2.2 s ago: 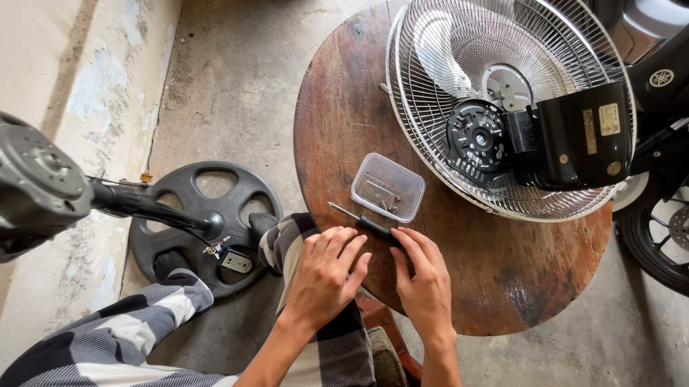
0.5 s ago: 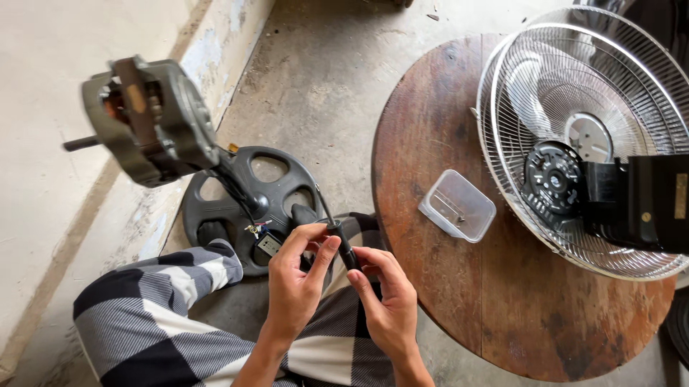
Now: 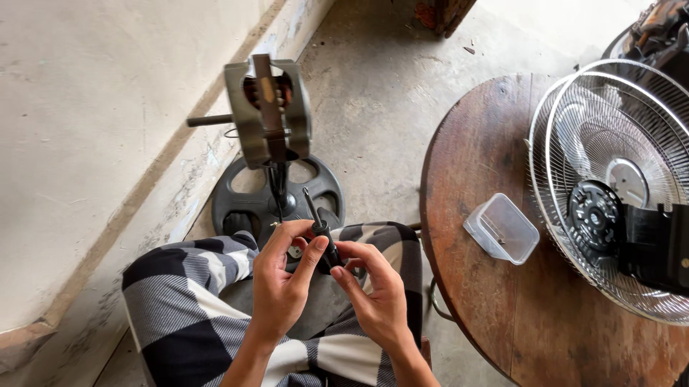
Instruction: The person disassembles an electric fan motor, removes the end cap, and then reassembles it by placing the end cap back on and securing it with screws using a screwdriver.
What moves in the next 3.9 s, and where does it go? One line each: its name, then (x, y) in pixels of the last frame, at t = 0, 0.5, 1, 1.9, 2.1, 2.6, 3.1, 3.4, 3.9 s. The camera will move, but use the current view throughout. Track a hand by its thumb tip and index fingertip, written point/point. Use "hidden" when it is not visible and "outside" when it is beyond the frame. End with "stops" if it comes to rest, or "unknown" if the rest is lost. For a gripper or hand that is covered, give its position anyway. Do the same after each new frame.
black-handled screwdriver: (322, 230) (245, 207) (201, 175) (200, 162) (198, 157) (203, 152) (195, 145) stops
left hand: (324, 239)/(320, 231) (247, 224)/(242, 207) (208, 194)/(192, 171) (207, 184)/(191, 157) (206, 181)/(191, 151) (205, 170)/(200, 158) (200, 168)/(192, 143) stops
right hand: (333, 271)/(336, 244) (326, 209)/(323, 185) (308, 168)/(304, 145) (297, 153)/(294, 134) (293, 150)/(292, 133) (293, 145)/(292, 130) (293, 144)/(294, 129) (293, 142)/(292, 127) (299, 138)/(294, 125)

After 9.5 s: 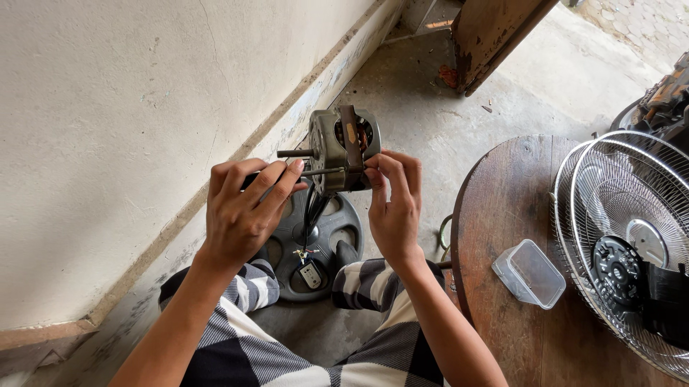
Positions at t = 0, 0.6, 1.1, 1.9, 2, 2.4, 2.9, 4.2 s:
left hand: (302, 188)/(300, 164) (307, 189)/(298, 163) (305, 188)/(294, 169) (309, 193)/(298, 170) (309, 194)/(298, 169) (307, 192)/(299, 166) (309, 192)/(298, 167) (313, 185)/(300, 181)
right hand: (371, 168)/(370, 161) (372, 172)/(374, 160) (376, 174)/(373, 164) (378, 180)/(376, 168) (378, 180)/(376, 167) (377, 178)/(376, 166) (377, 178)/(376, 166) (382, 172)/(377, 162)

